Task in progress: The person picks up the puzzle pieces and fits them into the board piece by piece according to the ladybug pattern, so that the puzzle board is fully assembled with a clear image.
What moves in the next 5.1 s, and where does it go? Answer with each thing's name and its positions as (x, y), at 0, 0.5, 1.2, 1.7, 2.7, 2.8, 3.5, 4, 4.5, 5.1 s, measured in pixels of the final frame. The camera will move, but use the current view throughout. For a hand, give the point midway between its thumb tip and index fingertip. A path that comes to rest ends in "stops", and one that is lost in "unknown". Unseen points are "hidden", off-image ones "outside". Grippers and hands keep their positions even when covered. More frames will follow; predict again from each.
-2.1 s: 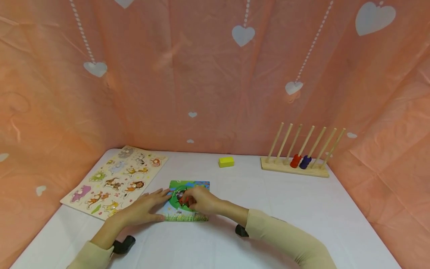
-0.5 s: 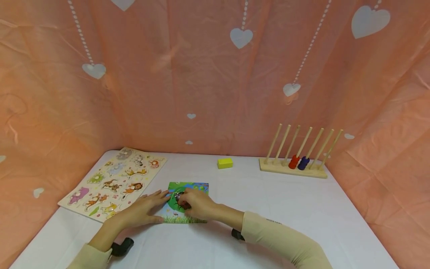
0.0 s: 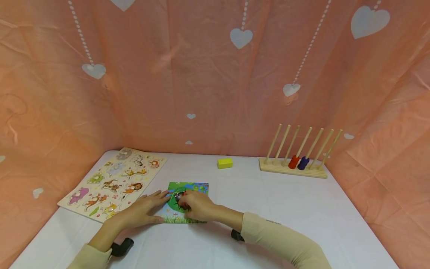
right hand: (179, 213) (178, 213) (183, 222) (180, 236) (180, 236) (180, 236) (187, 228) (235, 222) (247, 224) (251, 225)

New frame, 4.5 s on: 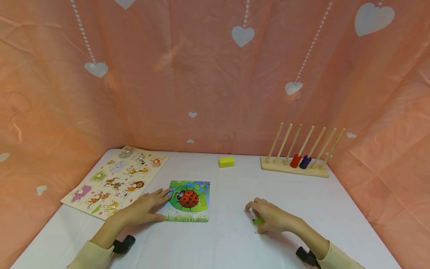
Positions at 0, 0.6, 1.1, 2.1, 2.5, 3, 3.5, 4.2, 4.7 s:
green and white puzzle piece: (259, 223) (260, 223) (260, 222) (252, 218) (221, 208) (202, 206) (200, 206) stops
right hand: (248, 223) (252, 224) (254, 226) (245, 219) (218, 206) (198, 205) (194, 208) (192, 211) (192, 212)

